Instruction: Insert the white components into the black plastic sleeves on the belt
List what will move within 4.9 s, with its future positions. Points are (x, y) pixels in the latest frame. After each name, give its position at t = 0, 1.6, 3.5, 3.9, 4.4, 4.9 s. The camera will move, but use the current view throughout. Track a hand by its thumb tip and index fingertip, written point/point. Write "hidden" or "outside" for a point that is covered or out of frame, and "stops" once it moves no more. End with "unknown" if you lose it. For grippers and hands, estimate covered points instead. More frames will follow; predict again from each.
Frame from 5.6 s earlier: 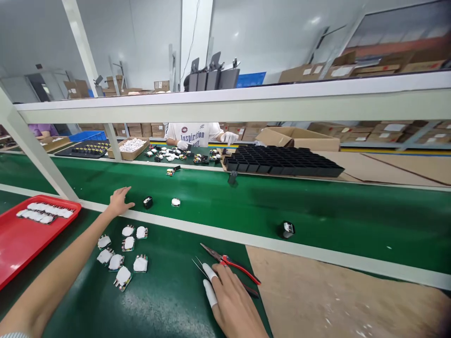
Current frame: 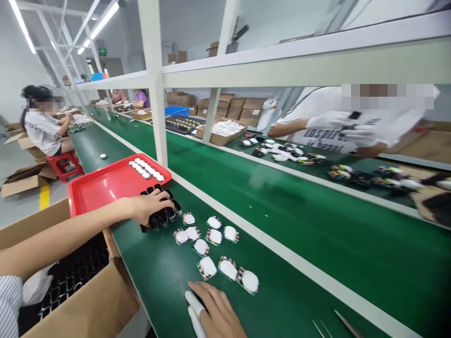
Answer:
bunch of black plastic sleeves: (159, 208) (174, 202) stops
bunch of black plastic sleeves: hidden (79, 305) (132, 236) (154, 233) (151, 229) (151, 229)
black plastic sleeve: hidden hidden hidden hidden (156, 224) (233, 337)
white component with circuit board: (248, 280) (248, 280) (248, 280) (248, 280) (260, 303) (274, 332)
left hand: (148, 220)/(172, 208) (74, 315)/(101, 288) (118, 243)/(149, 233) (138, 239)/(167, 221) (159, 231)/(166, 213) outside/(257, 318)

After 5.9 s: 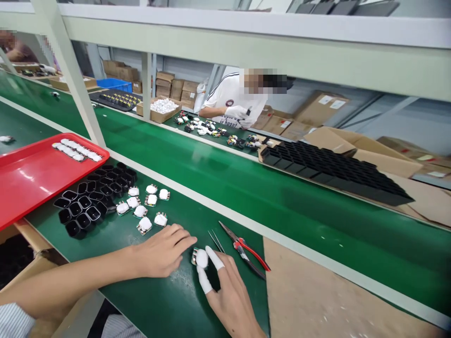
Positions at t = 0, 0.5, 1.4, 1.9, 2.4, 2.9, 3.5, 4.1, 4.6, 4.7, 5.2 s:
black plastic sleeve: (178, 252) (182, 252) (185, 260) (185, 259) (185, 260) (184, 257) (180, 258) (177, 255) (177, 255) stops
white component with circuit board: (201, 258) (205, 269) (194, 266) (193, 265) (192, 264) (189, 261) stops
metal tweezers: (218, 245) (218, 245) (218, 245) (218, 245) (218, 245) (218, 245) (218, 245) (218, 245) (218, 245) (218, 245) (219, 256)
left hand: (183, 257)/(198, 241) (184, 269)/(194, 243) (182, 262)/(195, 251) (185, 263)/(195, 251) (186, 269)/(196, 252) (189, 269)/(196, 250) (185, 264)/(200, 249) (181, 260)/(191, 237) (183, 260)/(191, 241) (183, 261)/(191, 242) (183, 264)/(193, 241)
right hand: (204, 266)/(204, 247) (214, 281)/(216, 263) (203, 280)/(203, 254) (205, 279)/(200, 252) (204, 273)/(197, 248) (205, 278)/(196, 269) (200, 272)/(195, 255) (190, 267)/(186, 249) (199, 270)/(188, 259) (199, 270)/(188, 260) (226, 263)/(216, 247)

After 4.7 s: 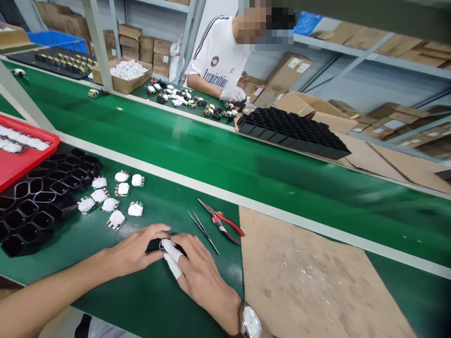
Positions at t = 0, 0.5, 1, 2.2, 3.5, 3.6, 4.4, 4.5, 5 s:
black plastic sleeve: (155, 246) (158, 248) (159, 247) (158, 247) (161, 248) (161, 248) (168, 251) (169, 251) (168, 160)
white component with circuit board: (164, 245) (166, 246) (167, 246) (167, 246) (166, 244) (166, 244) (172, 249) (172, 248) (172, 157)
metal tweezers: (204, 232) (196, 238) (190, 254) (183, 252) (176, 256) (176, 256) (200, 229) (200, 229) (209, 228)
left hand: (161, 250)/(168, 230) (162, 253)/(169, 228) (162, 254)/(170, 230) (163, 253)/(169, 231) (165, 254)/(170, 235) (165, 254)/(170, 235) (165, 258)/(172, 253) (166, 257)/(172, 257) (168, 163)/(164, 165)
right hand: (177, 257)/(165, 250) (204, 243)/(193, 230) (205, 268)/(196, 276) (195, 259)/(189, 269) (193, 278)/(186, 284) (195, 277)/(187, 284) (208, 232)/(200, 224) (203, 232)/(198, 221) (217, 237)/(205, 226)

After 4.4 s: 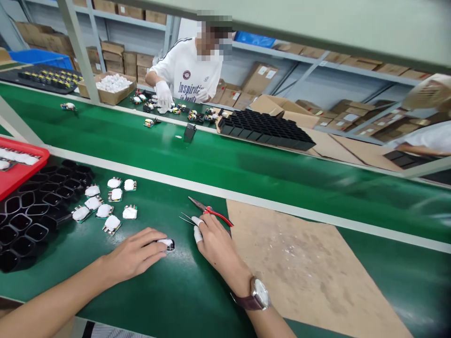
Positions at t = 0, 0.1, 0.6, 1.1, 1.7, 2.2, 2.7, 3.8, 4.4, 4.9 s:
black plastic sleeve: (164, 246) (165, 245) (157, 162) stops
white component with circuit board: (167, 243) (167, 242) (160, 159) (157, 162) stops
black plastic sleeve: hidden hidden hidden hidden hidden (51, 225) (91, 230) (155, 233) (155, 239) (155, 239)
white component with circuit board: (130, 213) (130, 213) (130, 213) (130, 213) (130, 215) (149, 219) (169, 224) (172, 229) (165, 241) (161, 240)
left hand: (162, 254)/(168, 248) (163, 252)/(168, 251) (158, 166)/(155, 167) (112, 170)/(109, 158) (59, 241)/(43, 233) (55, 233)/(61, 230) (94, 248)/(110, 241) (161, 245)/(163, 208) (164, 248)/(162, 229) (164, 246)/(162, 230)
right hand: (200, 225)/(193, 220) (196, 226)/(191, 217) (209, 229)/(197, 221) (194, 234)/(186, 223) (142, 218)/(127, 213) unknown

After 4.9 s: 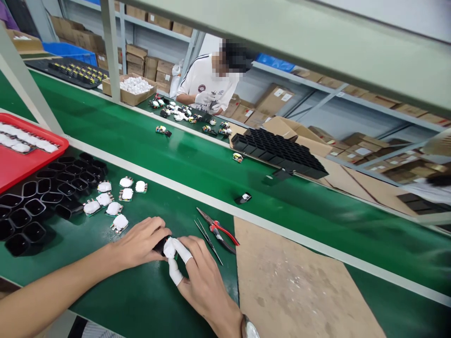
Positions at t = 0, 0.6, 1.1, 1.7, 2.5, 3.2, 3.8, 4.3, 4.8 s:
black plastic sleeve: (161, 245) (161, 244) (165, 244) (171, 243) (154, 157) (195, 177) stops
white component with circuit board: (170, 248) (166, 242) (170, 243) (177, 242) (156, 154) (196, 173) stops
black plastic sleeve: hidden hidden hidden hidden hidden (47, 229) (123, 225) (155, 229) (155, 239)
white component with circuit board: (120, 223) (120, 223) (120, 223) (120, 223) (120, 223) (118, 221) (166, 240) (177, 249) (175, 240)
left hand: (171, 254)/(169, 237) (167, 255)/(174, 238) (165, 248)/(167, 251) (167, 247)/(168, 247) (150, 152)/(144, 149) (62, 233)/(53, 222) (125, 235)/(128, 235) (156, 239)/(164, 213) (157, 259)/(166, 221)
right hand: (179, 256)/(171, 240) (171, 258)/(165, 247) (174, 253)/(166, 239) (184, 250)/(178, 234) (189, 247)/(180, 239) (113, 231)/(118, 228) (165, 255)/(162, 240) (185, 256)/(182, 238) (183, 248)/(178, 230)

